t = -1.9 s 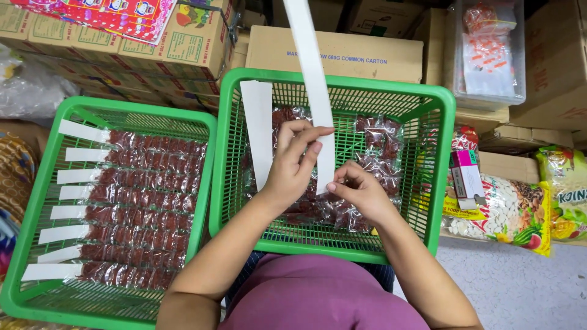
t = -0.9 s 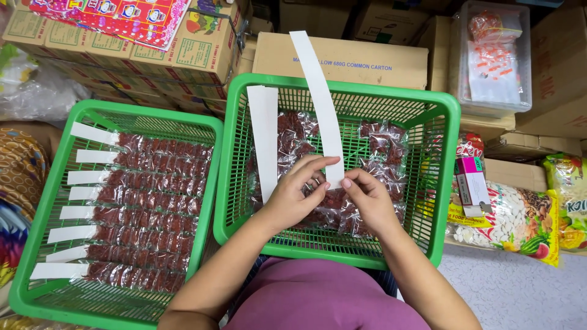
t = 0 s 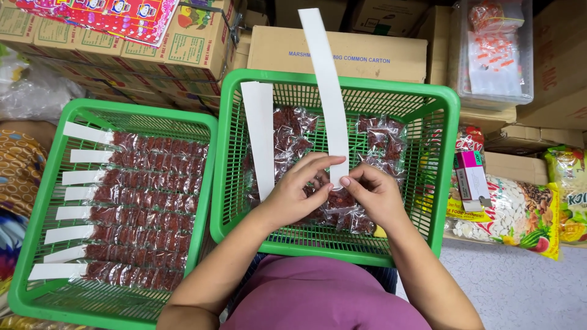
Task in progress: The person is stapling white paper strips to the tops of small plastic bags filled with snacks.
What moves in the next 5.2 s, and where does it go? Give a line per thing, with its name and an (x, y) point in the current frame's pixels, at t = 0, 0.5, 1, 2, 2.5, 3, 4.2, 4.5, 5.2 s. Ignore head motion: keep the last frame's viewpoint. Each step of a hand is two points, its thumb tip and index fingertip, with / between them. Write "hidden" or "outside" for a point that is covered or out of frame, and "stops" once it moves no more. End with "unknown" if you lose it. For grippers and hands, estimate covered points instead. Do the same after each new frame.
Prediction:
long white paper strip: (329, 92) (316, 81) (310, 81) (342, 76) (282, 81) (240, 101) (281, 102) (304, 99) (305, 84)
beige stapler: hidden (362, 189) (414, 165) (367, 145) (379, 142) hidden (354, 186) hidden hidden
small clear bag of red snack: (338, 196) (327, 183) (322, 182) (336, 184) (307, 175) (278, 167) (303, 180) (317, 179) (322, 191)
small clear bag of red snack: hidden hidden hidden hidden hidden hidden (339, 140) (317, 160) (322, 169)
left hand: (329, 186)/(342, 159) (315, 172)/(328, 149) (308, 175)/(318, 144) (326, 175)/(339, 146) (293, 165)/(257, 113) (258, 156)/(258, 135) (288, 164)/(298, 150) (305, 158)/(313, 146) (321, 171)/(318, 147)
right hand: (343, 180)/(344, 183) (359, 199)/(375, 181) (414, 169)/(408, 158) (356, 149)/(370, 125) (364, 156)/(379, 140) (338, 182)/(330, 168) (335, 149)/(350, 143) (330, 176)/(321, 165) (328, 157)/(336, 150)

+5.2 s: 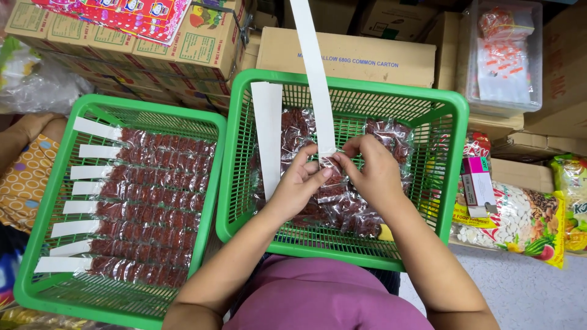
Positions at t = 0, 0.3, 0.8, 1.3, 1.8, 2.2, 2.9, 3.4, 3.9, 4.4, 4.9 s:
long white paper strip: (317, 82) (320, 106) (312, 90) (318, 79) (314, 76) (313, 76) (336, 80) (348, 85) (267, 72) (288, 70) (315, 69)
beige stapler: hidden hidden hidden hidden (369, 186) (408, 172) (368, 122) (362, 127) (377, 184) (380, 187) (385, 191)
small clear bag of red snack: (331, 190) (333, 188) (331, 186) (329, 183) (327, 181) (327, 181) hidden hidden (298, 169) (311, 172) (325, 175)
small clear bag of red snack: (331, 168) (331, 166) (323, 164) (324, 163) (324, 161) (323, 162) (330, 166) (335, 172) (290, 149) (302, 155) (325, 158)
left hand: (331, 170)/(327, 146) (338, 171)/(326, 144) (326, 169)/(316, 134) (327, 168)/(316, 134) (328, 167)/(316, 134) (328, 169)/(315, 137) (327, 173)/(318, 137) (337, 178)/(330, 137) (290, 155)/(274, 121) (296, 152)/(289, 124) (315, 142)/(322, 128)
right hand: (337, 156)/(346, 150) (340, 153)/(341, 152) (325, 177)/(322, 155) (329, 181)/(328, 150) (372, 200)/(377, 176) (446, 154)/(385, 147) (369, 111)/(376, 92) (357, 119)/(365, 103) (376, 201)/(379, 179) (353, 180)/(351, 173) (366, 141)/(356, 137)

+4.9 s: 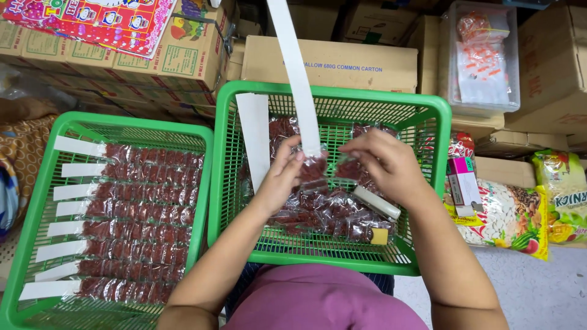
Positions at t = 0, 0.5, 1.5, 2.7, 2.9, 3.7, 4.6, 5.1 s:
long white paper strip: (298, 82) (321, 103) (312, 99) (330, 92) (337, 94) (353, 99) (288, 102) (277, 104)
beige stapler: (376, 202) (376, 202) hidden (383, 124) (373, 127) (369, 131) (367, 180) (369, 199)
small clear bag of red snack: (314, 186) (316, 191) (321, 201) hidden hidden hidden hidden hidden
small clear bag of red snack: (313, 169) (330, 185) (320, 189) hidden hidden hidden hidden hidden
small clear bag of red snack: (349, 168) (327, 166) (319, 170) (332, 174) (334, 176) (339, 183) (296, 168) (288, 166)
left hand: (302, 154)/(309, 139) (331, 171)/(322, 142) (325, 171)/(315, 146) (328, 183)/(319, 150) (330, 184)/(321, 146) (337, 186)/(332, 148) (299, 175)/(277, 133) (291, 172)/(270, 134)
right hand: (352, 152)/(342, 149) (327, 147)/(316, 149) (328, 182)/(323, 158) (390, 113)/(400, 92) (371, 113)/(389, 88) (371, 122)/(390, 98) (364, 187)/(368, 156) (383, 243)/(387, 239)

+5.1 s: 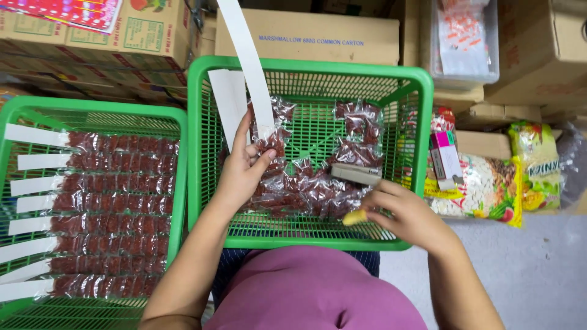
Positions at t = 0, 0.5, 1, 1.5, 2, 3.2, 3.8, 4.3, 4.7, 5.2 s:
long white paper strip: (255, 78) (254, 72) (256, 75) (244, 84) (231, 70) (308, 100) (306, 90) (304, 78) (307, 78) (318, 75)
beige stapler: (356, 174) (356, 174) (356, 174) (356, 174) (356, 174) (356, 174) (348, 175) (344, 176) (347, 157) (383, 108)
small yellow piece: (355, 217) (363, 249) (379, 311) (367, 215) hidden (363, 219) stops
small clear bag of red snack: hidden hidden hidden (271, 165) hidden (317, 186) (314, 185) (312, 181) hidden hidden
small clear bag of red snack: hidden hidden hidden (268, 154) hidden (318, 175) (317, 174) (313, 171) hidden hidden
small clear bag of red snack: (270, 145) (273, 144) (275, 147) (264, 138) (259, 143) hidden hidden (314, 161) hidden hidden
left hand: (273, 151)/(249, 111) (277, 156)/(251, 116) (277, 156)/(255, 121) (255, 140)/(248, 120) (248, 141)/(240, 130) (321, 160)/(321, 141) (317, 154)/(318, 137) (303, 156)/(305, 139) (315, 158)/(315, 140) (321, 163)/(322, 145)
right hand: (369, 219)/(372, 215) outside (411, 308)/(390, 298) (367, 208)/(366, 191) (308, 161)/(305, 153) (321, 132)/(320, 129) (316, 128)/(316, 125) (342, 175)/(350, 156) (349, 171)/(351, 155) (396, 103)/(385, 91)

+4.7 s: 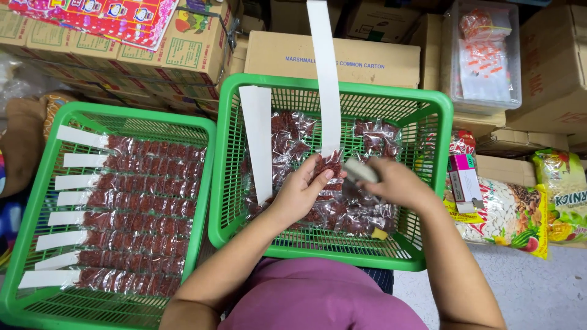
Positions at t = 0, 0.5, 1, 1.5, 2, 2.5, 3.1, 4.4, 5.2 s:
long white paper strip: (329, 96) (339, 94) (371, 102) (380, 103) (359, 103) (280, 91) (263, 103) (346, 103) (343, 106)
beige stapler: (364, 173) (401, 127) (380, 135) (380, 137) (392, 131) (368, 209) hidden (372, 214) (372, 214)
small clear bag of red snack: (329, 164) (333, 168) (337, 174) (340, 177) (338, 174) (288, 152) (271, 156) (338, 176) hidden
small clear bag of red snack: hidden (317, 147) (317, 147) (317, 147) (317, 147) (317, 147) hidden (375, 170) (339, 159)
left hand: (333, 172)/(333, 155) (339, 177)/(341, 160) (338, 182)/(339, 164) (342, 185)/(339, 169) (340, 181)/(341, 165) (293, 159)/(296, 143) (273, 161)/(274, 146) (331, 172)/(343, 160) (339, 166)/(349, 158)
right hand: (366, 187)/(368, 171) (414, 123)/(403, 111) (374, 130)/(388, 109) (371, 129)/(384, 112) (402, 120)/(393, 106) (362, 216)/(369, 197) (314, 167)/(317, 153) (382, 151)/(376, 145) (344, 144)/(342, 141)

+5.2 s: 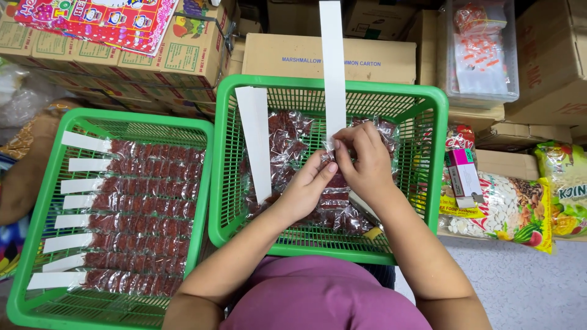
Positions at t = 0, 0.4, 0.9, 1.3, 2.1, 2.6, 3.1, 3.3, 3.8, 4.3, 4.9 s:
long white paper strip: (336, 103) (337, 99) (334, 105) (332, 102) (333, 101) (365, 101) (354, 110) (310, 102) (261, 103) (294, 101) (317, 107)
beige stapler: (365, 207) (365, 207) (365, 207) (365, 207) (395, 143) (372, 126) (372, 127) (376, 138) (369, 166) (362, 198) (362, 198)
small clear bag of red snack: (334, 156) (335, 156) (333, 159) (331, 161) (333, 168) (339, 173) (336, 170) (312, 164) (276, 155) (299, 163) (318, 172)
small clear bag of red snack: hidden hidden hidden hidden hidden hidden hidden hidden hidden (338, 187) (349, 175)
left hand: (334, 162)/(344, 154) (334, 164)/(343, 156) (335, 165)/(343, 159) (332, 164)/(340, 160) (329, 168)/(335, 167) (338, 175)/(338, 170) (337, 176)/(336, 168) (313, 165)/(312, 154) (277, 153)/(277, 155) (299, 162)/(304, 152) (301, 157)/(313, 148)
right hand: (338, 141)/(336, 137) (337, 144)/(336, 140) (338, 146)/(337, 141) (362, 144)/(362, 133) (401, 136)/(398, 121) (367, 118)/(380, 101) (370, 118)/(373, 105) (363, 150)/(374, 133) (349, 196)/(348, 182) (353, 184)/(341, 167) (347, 160)/(345, 156)

